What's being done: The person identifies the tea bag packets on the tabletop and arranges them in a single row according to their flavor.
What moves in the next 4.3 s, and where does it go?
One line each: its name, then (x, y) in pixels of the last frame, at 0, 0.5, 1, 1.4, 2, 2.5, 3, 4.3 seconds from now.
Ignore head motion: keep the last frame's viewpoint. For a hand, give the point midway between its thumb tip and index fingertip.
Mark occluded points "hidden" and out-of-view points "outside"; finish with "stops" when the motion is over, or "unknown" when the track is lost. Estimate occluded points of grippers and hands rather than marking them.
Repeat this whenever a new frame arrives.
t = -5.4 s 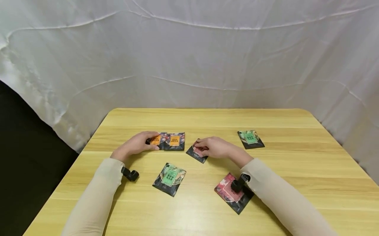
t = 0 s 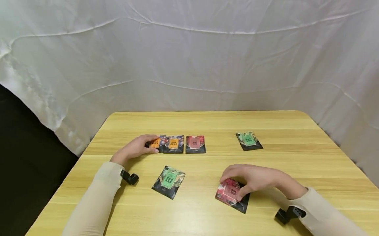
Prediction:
red and black tea packet: (233, 194) (233, 194) (234, 193) (233, 190) (234, 180) (235, 178) (238, 173) (227, 157)
right hand: (229, 191) (230, 198) (229, 196) (229, 191) (229, 178) (231, 181) (232, 173) (222, 155)

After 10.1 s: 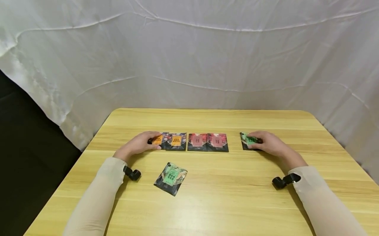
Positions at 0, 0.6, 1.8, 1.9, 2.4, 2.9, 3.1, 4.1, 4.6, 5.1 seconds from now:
green and black tea packet: (252, 141) (247, 143) (241, 143) stops
right hand: (248, 140) (243, 142) (237, 142) (237, 142) (237, 140) (229, 141) (222, 143) (181, 167) (169, 178) (167, 185)

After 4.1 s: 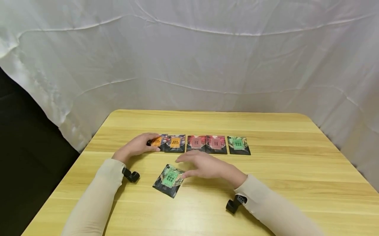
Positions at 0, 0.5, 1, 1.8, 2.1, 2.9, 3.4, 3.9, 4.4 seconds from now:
green and black tea packet: (169, 181) (169, 181) (169, 181) (176, 181) (182, 181) (204, 179) (218, 178) (230, 176) (241, 172)
right hand: (180, 169) (168, 179) (166, 187) (174, 187) (179, 185) (200, 185) (214, 180) (227, 179) (236, 173)

